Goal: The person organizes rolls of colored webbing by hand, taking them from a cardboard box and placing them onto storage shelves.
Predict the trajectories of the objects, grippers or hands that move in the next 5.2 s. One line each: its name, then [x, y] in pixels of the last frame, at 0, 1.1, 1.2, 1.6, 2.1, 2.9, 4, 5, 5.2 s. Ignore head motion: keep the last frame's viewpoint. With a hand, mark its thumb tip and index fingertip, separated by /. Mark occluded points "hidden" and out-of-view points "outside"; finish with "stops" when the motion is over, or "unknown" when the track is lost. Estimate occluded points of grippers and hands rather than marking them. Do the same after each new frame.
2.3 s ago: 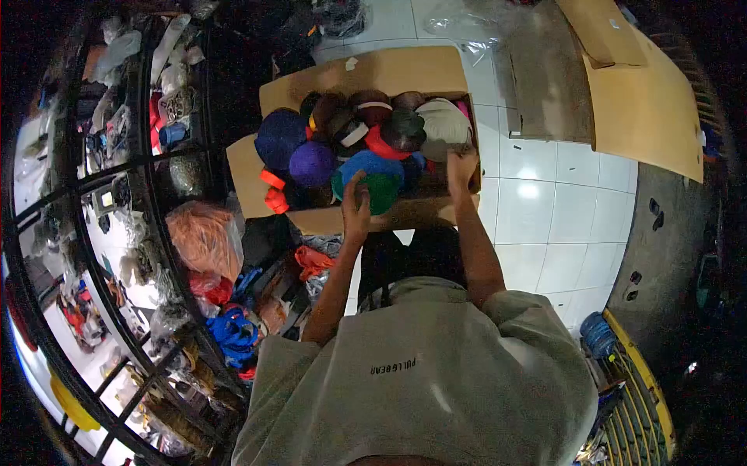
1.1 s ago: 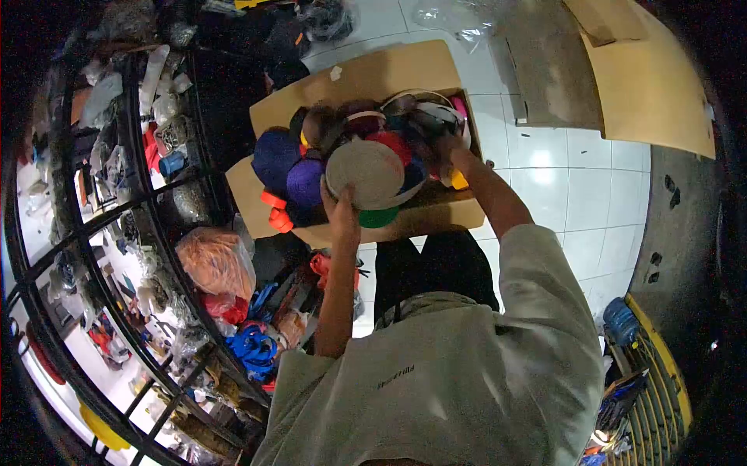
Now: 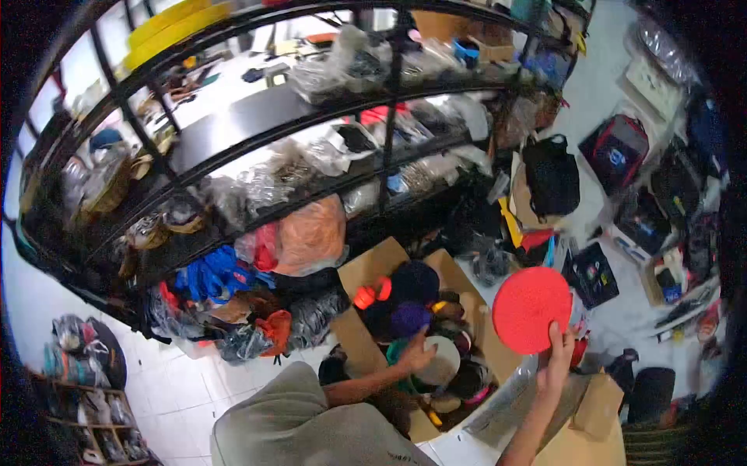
beige webbing roll: [437, 360] hidden hidden hidden [424, 352] [456, 362] [485, 445] outside outside
red webbing roll: [532, 310] outside outside outside hidden hidden hidden hidden hidden
left hand: [437, 345]/[425, 322] [199, 200]/[217, 177] [186, 203]/[202, 187] [195, 206]/[212, 194] [330, 279]/[341, 274] [384, 373]/[393, 363] [452, 423]/[450, 306] [163, 238]/[169, 207] [117, 202]/[117, 177]
right hand: [561, 320]/[560, 310] outside outside outside [429, 213]/[443, 188] [454, 369]/[467, 369] [493, 436]/[539, 421] outside outside

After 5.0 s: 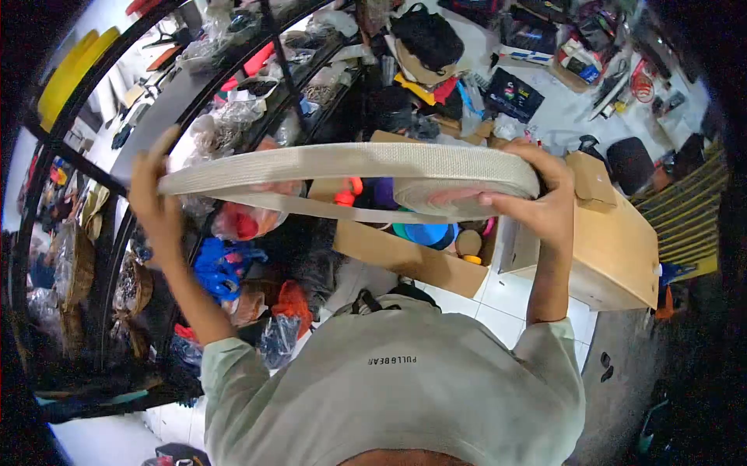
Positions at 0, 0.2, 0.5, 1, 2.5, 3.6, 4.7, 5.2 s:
beige webbing roll: [465, 186] [561, 158] [512, 178] [365, 253] [385, 199] [378, 260] [361, 255] [356, 258]
left hand: [169, 174]/[165, 141] [96, 218]/[87, 193] [253, 314]/[247, 266] [376, 265]/[362, 207] [311, 181]/[326, 156] [347, 240]/[357, 207] [309, 244]/[316, 239] [309, 216]/[307, 251]
right hand: [484, 199]/[496, 154] [572, 151]/[584, 125] [543, 198]/[547, 160] [395, 259]/[381, 232] [415, 212]/[440, 187] [400, 265]/[424, 209] [391, 268]/[400, 226] [394, 269]/[398, 233]

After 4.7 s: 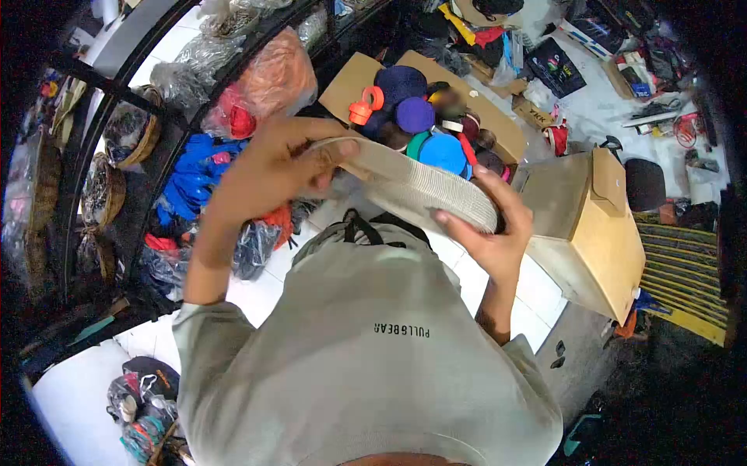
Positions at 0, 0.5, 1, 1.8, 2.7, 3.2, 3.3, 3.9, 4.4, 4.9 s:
beige webbing roll: [423, 192] [421, 194] [444, 207] [473, 176] [447, 112] [471, 95] [477, 93] [491, 84] [474, 76] [475, 93]
left hand: [348, 159]/[354, 153] [356, 120]/[339, 167] [378, 164]/[376, 198] [433, 176]/[449, 117] [419, 66]/[414, 2] [431, 67]/outside [436, 65]/outside [452, 74]/outside [439, 58]/outside [397, 26]/outside
right hand: [442, 214]/[474, 168] [446, 216]/[474, 176] [459, 230]/[523, 177] [519, 194]/[567, 167] [507, 120]/[574, 84] [529, 109]/[595, 100] [507, 109]/[590, 87] [559, 110]/[601, 96] [514, 109]/[583, 65] [523, 113]/[583, 101]

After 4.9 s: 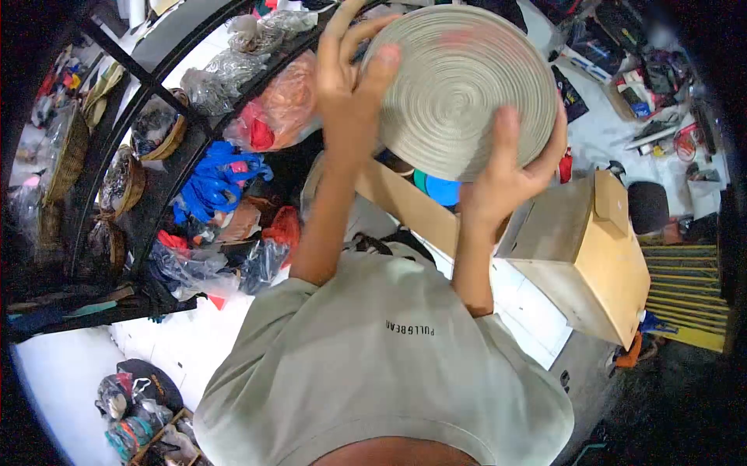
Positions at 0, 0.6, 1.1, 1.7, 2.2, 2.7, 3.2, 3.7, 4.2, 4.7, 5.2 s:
beige webbing roll: [460, 93] [431, 89] [425, 61] [296, 45] hidden hidden hidden hidden hidden hidden hidden
left hand: [398, 42]/[373, 4] [409, 83]/[386, 8] [396, 64]/[347, 11] [355, 143]/[239, 61] unknown
right hand: [501, 109]/[554, 96] [490, 89]/[518, 65] [488, 65]/[512, 57] [356, 40]/[392, 5] unknown

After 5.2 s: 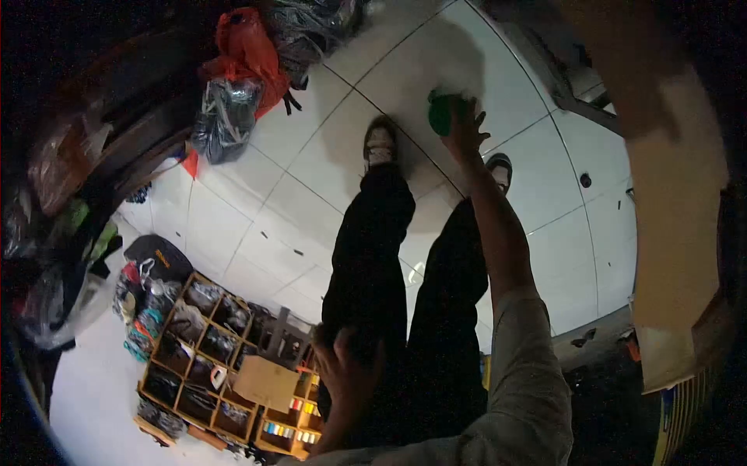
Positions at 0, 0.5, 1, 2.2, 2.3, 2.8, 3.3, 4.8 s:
small green webbing roll: [445, 114] [443, 157] hidden hidden hidden hidden hidden hidden
bright blue webbing roll: hidden hidden hidden [673, 265] [660, 254] [659, 243] [659, 243] hidden
left hand: [376, 344]/[346, 326] [367, 344]/[336, 318] [551, 430]/[539, 376] unknown
right hand: [445, 131]/[451, 102] [448, 170]/[462, 156] unknown

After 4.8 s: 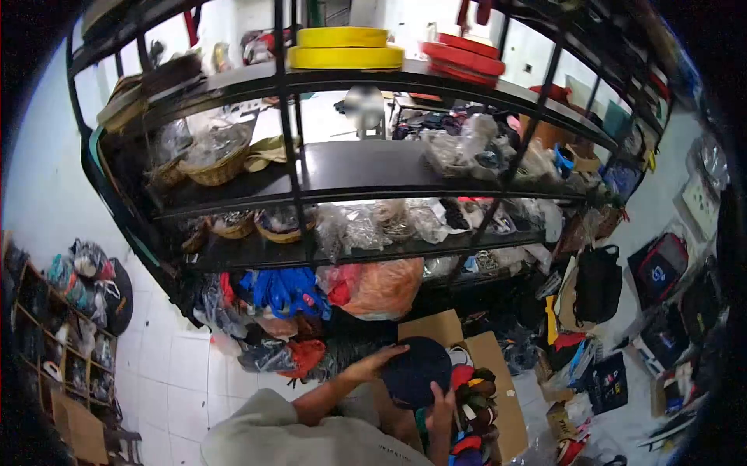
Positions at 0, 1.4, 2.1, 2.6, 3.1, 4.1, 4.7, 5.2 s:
navy webbing roll: [416, 372] [323, 287] [237, 57] [249, 73] [247, 71] [254, 74] [216, 129] [307, 330]
left hand: [395, 359]/[398, 338] [272, 257]/[284, 242] [172, 49]/[166, 39] [211, 84]/[212, 56] [232, 47]/[232, 52] [249, 65]/[239, 54] [160, 119]/[180, 110] [272, 318]/[284, 286]
right hand: [433, 386]/[449, 372] [317, 293]/[349, 271] [179, 94]/[222, 45] [205, 88]/[235, 64] [219, 102]/[219, 89] [237, 86]/[271, 93] [210, 156]/[224, 133] [408, 328]/[410, 293]

